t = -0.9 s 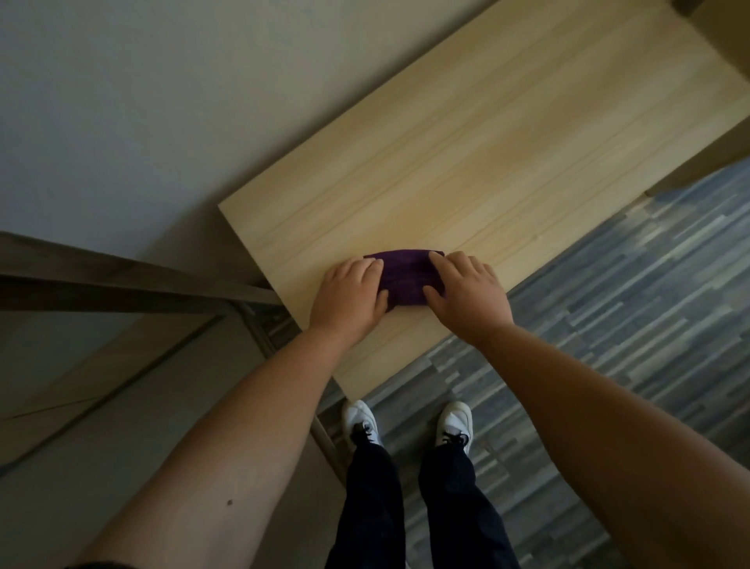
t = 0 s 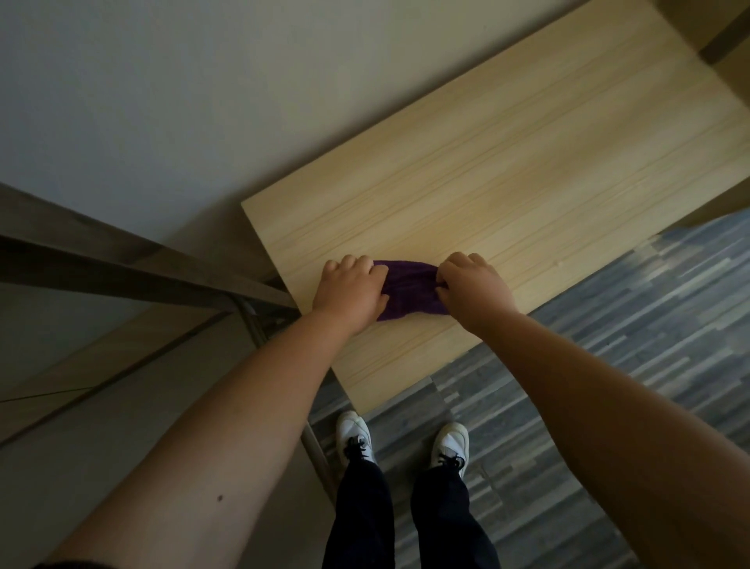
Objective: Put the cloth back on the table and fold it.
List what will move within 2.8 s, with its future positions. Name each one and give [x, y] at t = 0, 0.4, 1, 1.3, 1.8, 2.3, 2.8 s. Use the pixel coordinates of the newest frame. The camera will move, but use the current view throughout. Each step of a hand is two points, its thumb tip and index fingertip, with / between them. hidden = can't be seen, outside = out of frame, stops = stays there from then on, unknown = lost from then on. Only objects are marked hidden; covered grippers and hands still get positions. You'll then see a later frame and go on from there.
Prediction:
purple cloth: [410, 289] [414, 289] [429, 213] [420, 304] [419, 288] stops
left hand: [388, 288]/[380, 268] [390, 298]/[383, 293] [384, 258]/[394, 243] [376, 356]/[389, 341] [380, 271]/[371, 252] [404, 307]/[393, 263] [400, 305]/[381, 257]
right hand: [442, 280]/[441, 279] [457, 304]/[453, 296] [482, 240]/[481, 237] [460, 330]/[457, 327] [455, 270]/[463, 264] [430, 299]/[441, 258] [435, 301]/[452, 251]

